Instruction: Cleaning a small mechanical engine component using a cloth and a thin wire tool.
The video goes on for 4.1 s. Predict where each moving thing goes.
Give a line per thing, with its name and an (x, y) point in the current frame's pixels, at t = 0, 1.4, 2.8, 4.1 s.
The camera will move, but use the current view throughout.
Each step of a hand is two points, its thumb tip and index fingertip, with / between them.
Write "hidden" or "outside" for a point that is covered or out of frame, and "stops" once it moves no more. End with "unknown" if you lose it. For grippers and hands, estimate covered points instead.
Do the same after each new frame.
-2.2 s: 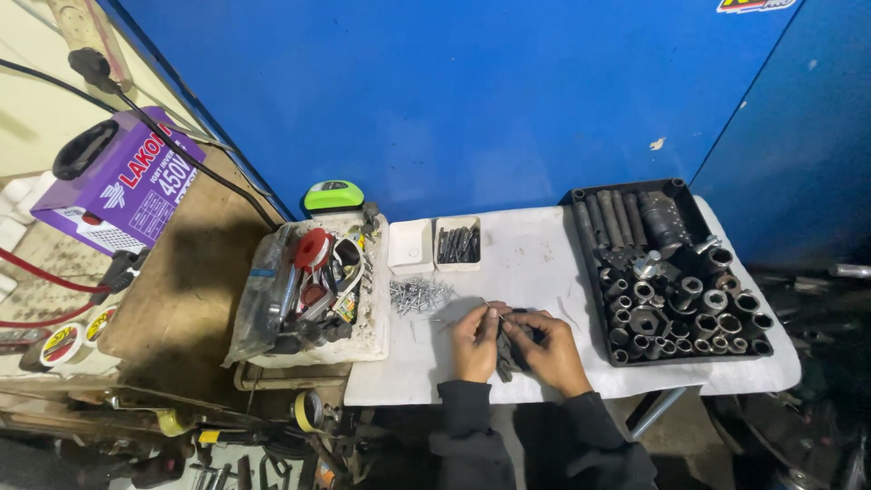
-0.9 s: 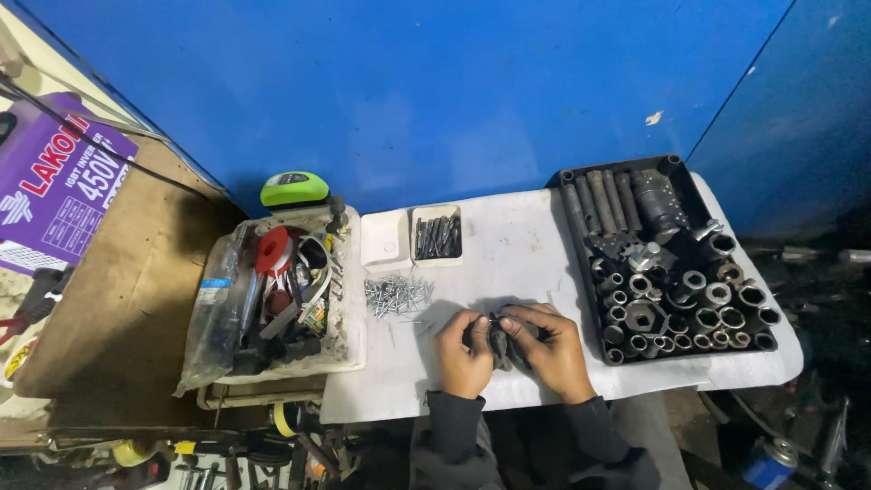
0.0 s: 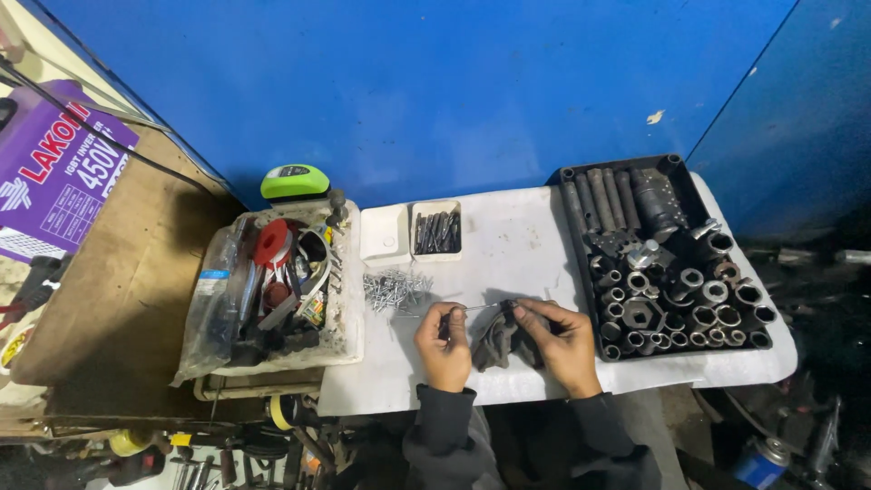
thin silver rivet pin: (470, 309) (455, 313) (471, 303) (489, 326)
left hand: (458, 310)/(468, 313) (440, 304)/(451, 306) (474, 315)/(475, 307) (497, 334)/(498, 320)
right hand: (511, 315)/(511, 303) (507, 322)/(504, 317) (472, 478)/(477, 447) (516, 343)/(510, 330)

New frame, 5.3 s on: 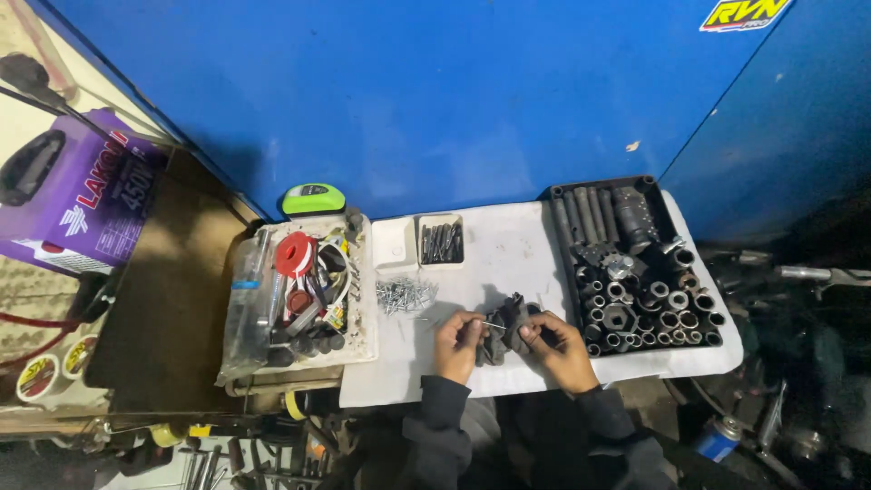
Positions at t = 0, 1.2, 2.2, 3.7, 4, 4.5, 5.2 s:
thin silver rivet pin: (491, 324) (477, 317) (492, 333) (494, 336) (495, 331) (458, 307) hidden
left hand: (479, 319)/(485, 318) (478, 316)/(471, 308) (492, 338)/(487, 330) (491, 337)/(492, 334) (490, 332)/(492, 331) (447, 313)/(457, 325) (437, 306)/(430, 305)
right hand: (517, 332)/(519, 333) (494, 326)/(493, 322) (503, 331)/(502, 330) (509, 331)/(511, 325) (508, 326)/(509, 322) (512, 325)/(524, 335) (532, 313)/(539, 312)

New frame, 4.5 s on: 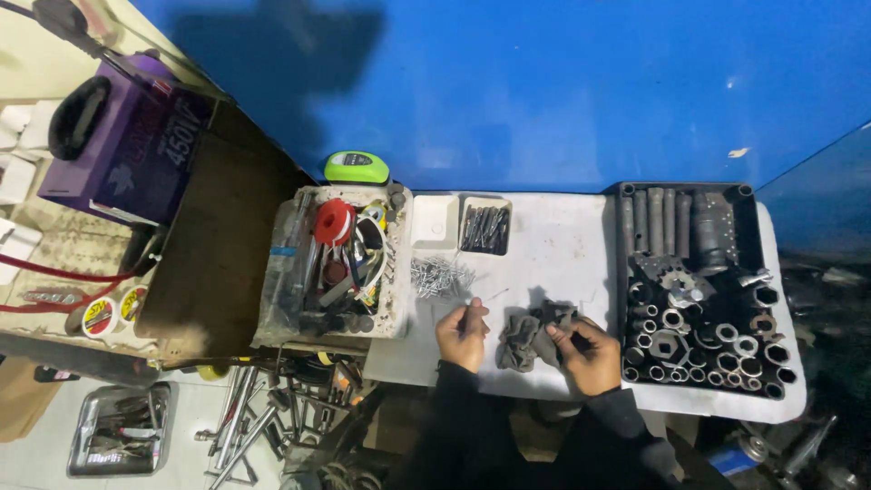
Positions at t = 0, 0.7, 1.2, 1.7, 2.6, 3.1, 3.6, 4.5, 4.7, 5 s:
dark grey cloth: (533, 335) (543, 336) (551, 332) (554, 333) (556, 330) (565, 332) (565, 332) (548, 332) stops
left hand: (477, 301)/(486, 316) (467, 293)/(460, 291) (460, 296)/(459, 294) (476, 300)/(468, 299) (523, 318)/(525, 307) (532, 316)/(535, 305) (534, 314)/(533, 300) (524, 331)/(527, 316) (523, 335)/(528, 310) (526, 326)/(537, 301)
right hand: (547, 331)/(559, 343) (572, 325)/(581, 325) (580, 324)/(589, 332) (581, 324)/(591, 333) (565, 327)/(577, 331) unknown

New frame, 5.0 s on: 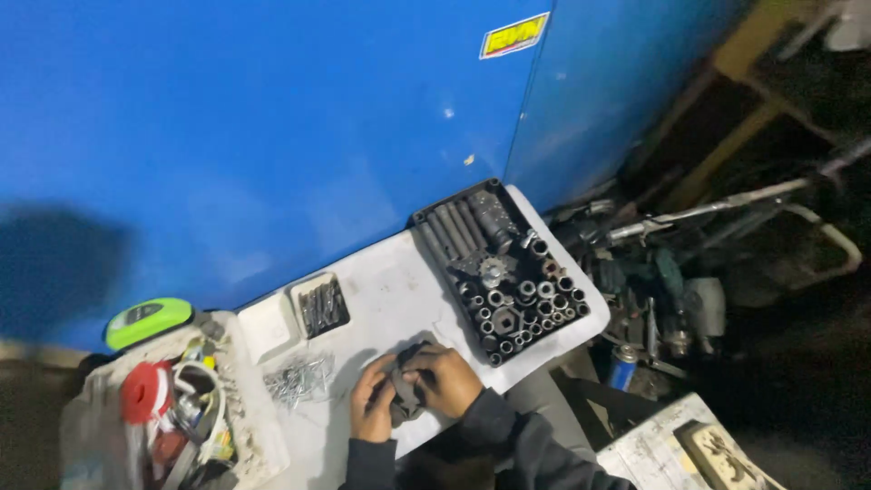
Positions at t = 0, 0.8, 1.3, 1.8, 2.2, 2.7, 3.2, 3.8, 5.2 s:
dark grey cloth: (406, 384) (412, 386) (403, 399) (407, 392) (409, 389) (410, 395) stops
left hand: (395, 386)/(393, 357) (379, 380)/(377, 379) (402, 388)/(400, 376) (397, 380)/(396, 377) (394, 377)/(398, 382) (390, 378)/(397, 393) (397, 381)/(398, 385) stops

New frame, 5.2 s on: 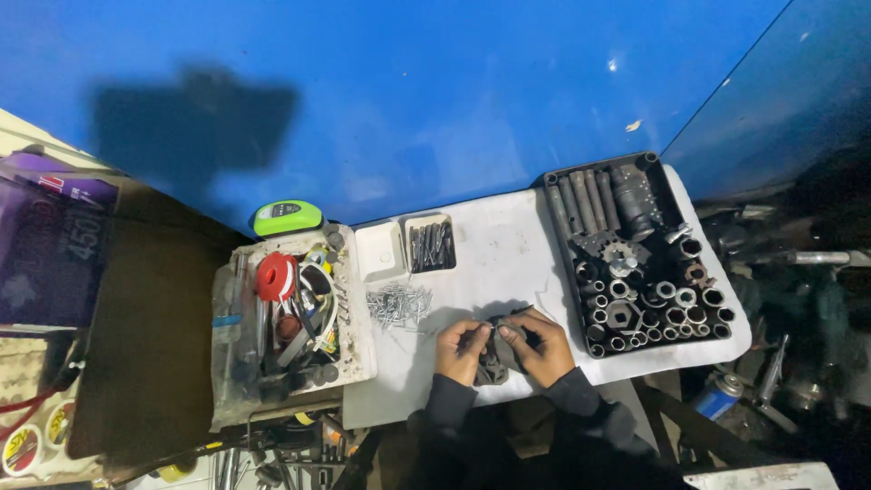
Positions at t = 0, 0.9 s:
left hand: (487, 328)/(487, 330) (493, 325)/(494, 350)
right hand: (501, 330)/(500, 326) (515, 325)/(521, 333)

